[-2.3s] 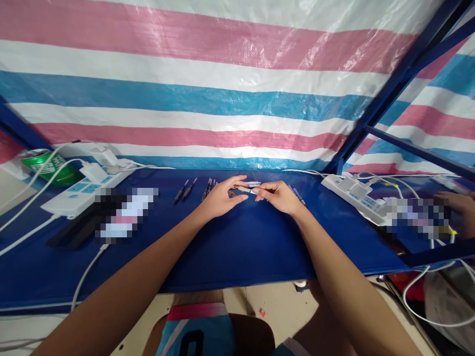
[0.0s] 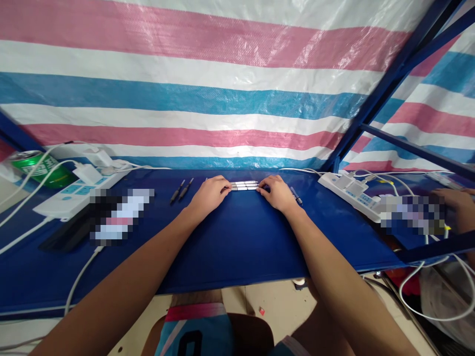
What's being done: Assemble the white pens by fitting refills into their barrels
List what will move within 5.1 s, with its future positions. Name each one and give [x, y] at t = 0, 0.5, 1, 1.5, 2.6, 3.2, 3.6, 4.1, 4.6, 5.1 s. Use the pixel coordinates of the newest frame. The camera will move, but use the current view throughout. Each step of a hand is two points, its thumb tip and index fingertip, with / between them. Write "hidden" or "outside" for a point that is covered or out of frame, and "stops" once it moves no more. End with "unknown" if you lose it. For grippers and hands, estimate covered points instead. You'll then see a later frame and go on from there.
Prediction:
pen refill with black grip: hidden [212, 195] [211, 187] [217, 188] [230, 183] [233, 187] [233, 194] [235, 195] [232, 197] [225, 192]
white pen barrel: hidden [277, 195] [270, 191] [261, 187] [232, 234] [253, 185] [251, 193] [248, 197] [248, 200] [246, 190]
left hand: [229, 189]/[233, 191] [213, 181]/[210, 183] [220, 196]/[209, 200] [216, 196]/[210, 199] [235, 186]/[236, 182] [235, 191]/[239, 189] [240, 197]/[246, 192] [243, 198]/[243, 187] [240, 203]/[242, 194] [238, 198]/[237, 187]
right hand: [258, 190]/[258, 190] [275, 182]/[277, 184] [263, 192]/[272, 195] [257, 189]/[263, 194] [233, 250]/[237, 235] [251, 188]/[253, 185] [249, 195]/[248, 194] [244, 201]/[242, 199] [242, 202]/[243, 202] [245, 196]/[246, 194]

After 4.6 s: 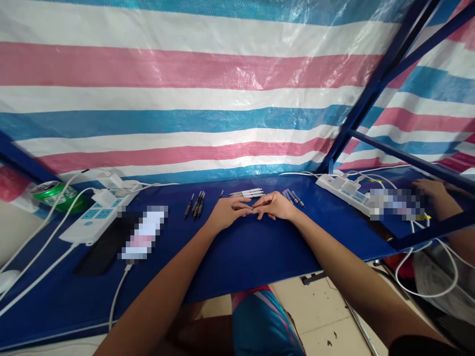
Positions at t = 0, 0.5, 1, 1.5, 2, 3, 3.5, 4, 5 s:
left hand: [251, 212]/[251, 204] [248, 208]/[246, 198] [249, 209]/[248, 203] [250, 210]/[250, 206] [246, 199]/[246, 199] [245, 200]/[246, 198] [246, 202]/[244, 196] [241, 206]/[243, 200] [238, 205]/[240, 197]
right hand: [254, 212]/[253, 211] [255, 206]/[255, 204] [254, 203]/[254, 204] [256, 200]/[256, 208] [259, 194]/[258, 203] [258, 195]/[258, 203] [259, 196]/[260, 201] [260, 204]/[259, 200] [266, 200]/[265, 199]

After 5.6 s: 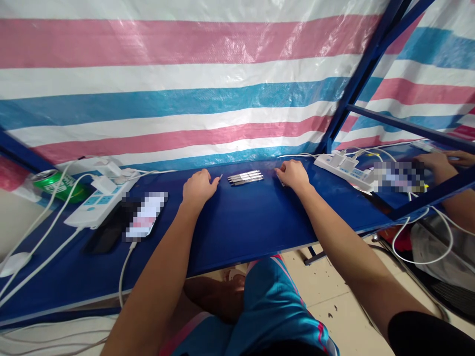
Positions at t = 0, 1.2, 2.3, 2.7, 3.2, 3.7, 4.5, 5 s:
pen refill with black grip: [218, 179] [233, 178] [237, 185] [240, 183] [238, 183] [238, 180] stops
white pen barrel: hidden [264, 174] [255, 182] [252, 184] [252, 182] stops
left hand: [218, 178]/[211, 180] [234, 180]/[237, 179] [245, 185]/[248, 181] [246, 186]/[246, 179] [241, 178]/[242, 178] [245, 183]/[241, 177] stops

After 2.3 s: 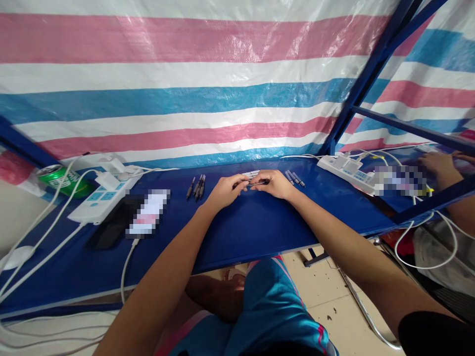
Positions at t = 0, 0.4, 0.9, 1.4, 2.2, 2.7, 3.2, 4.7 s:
left hand: [248, 184]/[251, 181] [249, 185]/[249, 178] [243, 177]/[245, 177] [247, 182]/[244, 176] [246, 182]/[242, 175] [246, 182]/[242, 175] [246, 187]/[245, 181] [221, 177]/[218, 174]
right hand: [252, 189]/[251, 186] [251, 190]/[249, 189] [251, 187]/[254, 184] [253, 183]/[253, 183] [255, 177]/[257, 183] [253, 182]/[256, 182] [257, 184]/[257, 182] [276, 172]/[279, 171]

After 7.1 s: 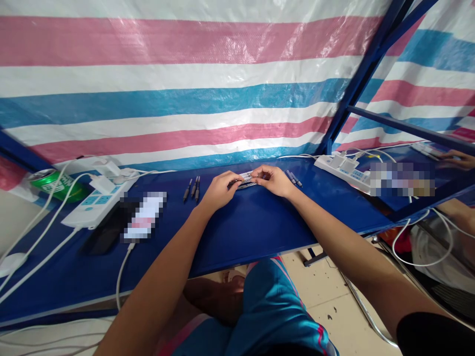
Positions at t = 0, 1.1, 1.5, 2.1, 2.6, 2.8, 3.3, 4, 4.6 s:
left hand: [240, 183]/[245, 181] [248, 189]/[246, 182] [249, 191]/[247, 184] [249, 189]/[246, 181] [242, 185]/[243, 180] stops

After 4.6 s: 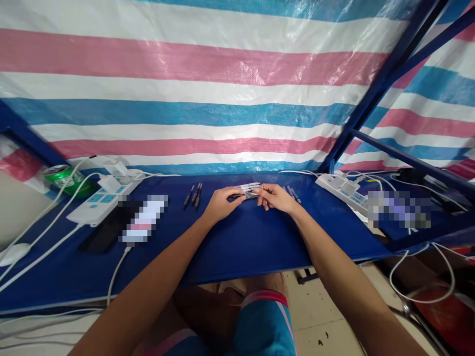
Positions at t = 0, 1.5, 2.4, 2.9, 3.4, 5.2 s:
pen refill with black grip: [235, 197] [241, 199] [244, 197] stops
left hand: [244, 198]/[245, 195] [241, 202]/[240, 186] [246, 199]/[247, 188] [245, 197]/[247, 188] [248, 202]/[250, 187] [254, 209]/[251, 186]
right hand: [255, 194]/[258, 198] [259, 200]/[259, 189] [255, 199]/[255, 179] [255, 198]/[256, 182] [266, 173]/[261, 174] unknown

